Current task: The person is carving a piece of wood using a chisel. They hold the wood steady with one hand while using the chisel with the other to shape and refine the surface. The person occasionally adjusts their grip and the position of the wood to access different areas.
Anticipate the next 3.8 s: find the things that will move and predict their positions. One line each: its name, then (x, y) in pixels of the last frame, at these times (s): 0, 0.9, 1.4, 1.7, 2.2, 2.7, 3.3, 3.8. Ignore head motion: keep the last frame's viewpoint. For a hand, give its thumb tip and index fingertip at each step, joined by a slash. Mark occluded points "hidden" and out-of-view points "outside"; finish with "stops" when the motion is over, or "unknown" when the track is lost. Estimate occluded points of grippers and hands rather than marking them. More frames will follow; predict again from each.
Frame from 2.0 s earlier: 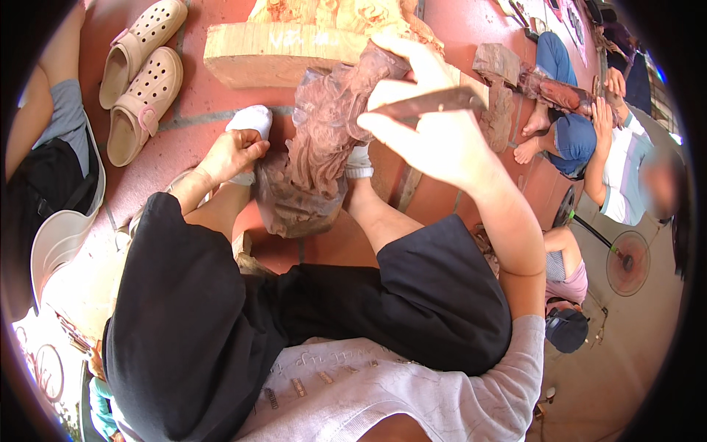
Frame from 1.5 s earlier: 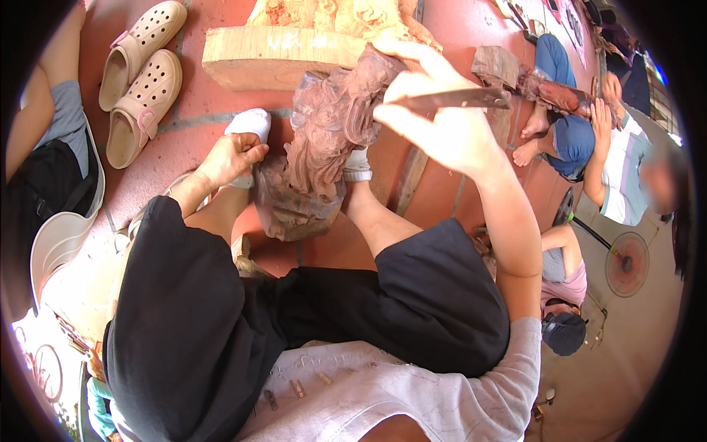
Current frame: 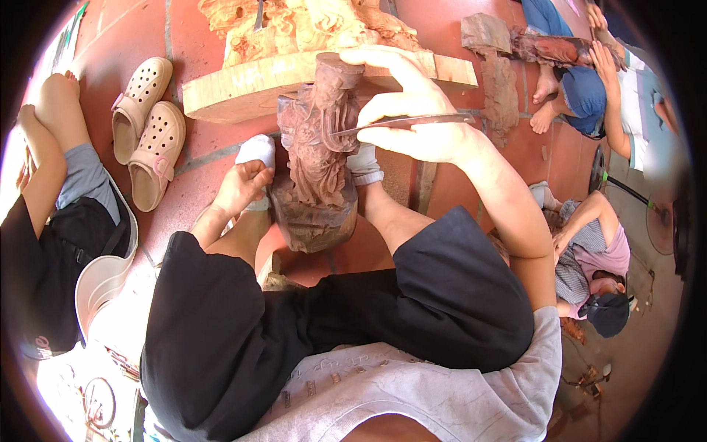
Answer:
flat metal carving blade: (409, 120) (410, 90) (410, 101) (402, 104) (410, 87) (400, 71) (398, 76) (392, 92)
right hand: (367, 131)/(368, 120) (367, 114)/(366, 105) (362, 119)/(360, 109) (358, 119)/(355, 108) (355, 117)/(358, 112) (355, 102)/(355, 96) (354, 111)/(352, 105) (352, 121)/(349, 110)

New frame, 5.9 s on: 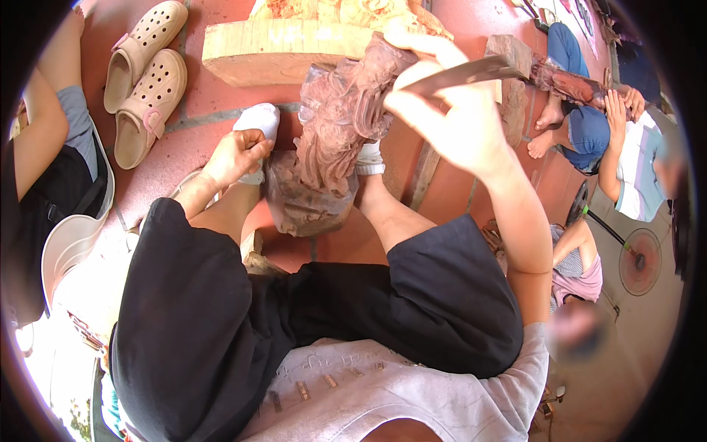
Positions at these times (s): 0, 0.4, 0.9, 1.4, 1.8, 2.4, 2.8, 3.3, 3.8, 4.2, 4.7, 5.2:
flat metal carving blade: (455, 76) (460, 87) (437, 61) (418, 87) (414, 83) (425, 83) (441, 84) (432, 96) (442, 79) (448, 83) (447, 90) (439, 77)
right hand: (395, 102)/(396, 98) (394, 111)/(396, 106) (381, 103)/(398, 100) (376, 119)/(393, 111) (379, 111)/(383, 101) (382, 98)/(381, 88) (386, 108)/(385, 98) (385, 111)/(383, 48) (390, 102)/(387, 88) (393, 103)/(386, 71) (392, 96)/(390, 69) (384, 101)/(383, 93)

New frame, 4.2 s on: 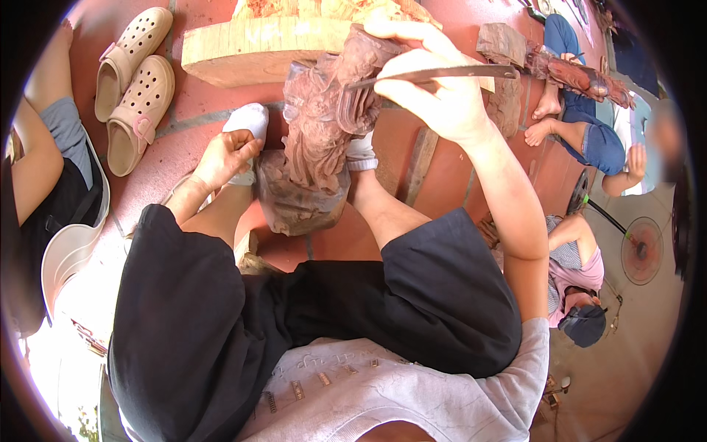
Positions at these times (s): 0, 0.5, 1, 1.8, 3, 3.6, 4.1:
flat metal carving blade: (435, 73) (434, 80) (425, 67) (405, 51) (418, 55) (463, 120) (445, 85)
right hand: (378, 96)/(369, 64) (377, 90)/(374, 61) (368, 95)/(367, 87) (366, 92)/(370, 84) (371, 85)/(378, 76) (424, 107)/(433, 97) (397, 99)/(402, 92)

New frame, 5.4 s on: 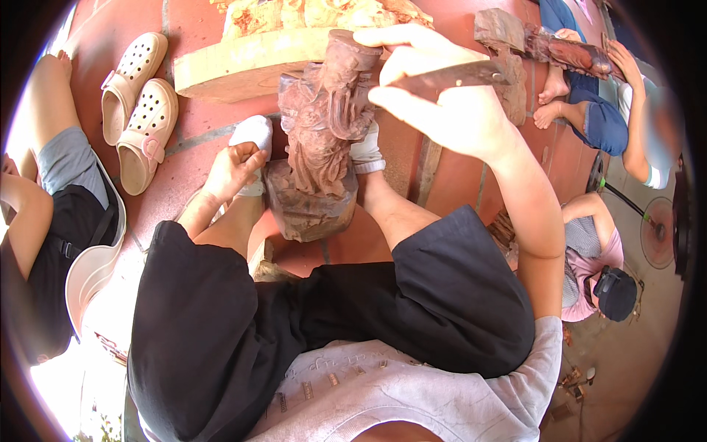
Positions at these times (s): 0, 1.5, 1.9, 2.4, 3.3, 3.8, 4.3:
flat metal carving blade: (440, 78) (410, 64) (405, 43) (437, 50) (413, 64) (420, 63) (400, 84)
right hand: (380, 97)/(389, 91) (373, 93)/(378, 85) (358, 91)/(386, 87) (376, 86)/(382, 72) (361, 108)/(370, 100) (359, 104)/(367, 96) (355, 105)/(362, 94)

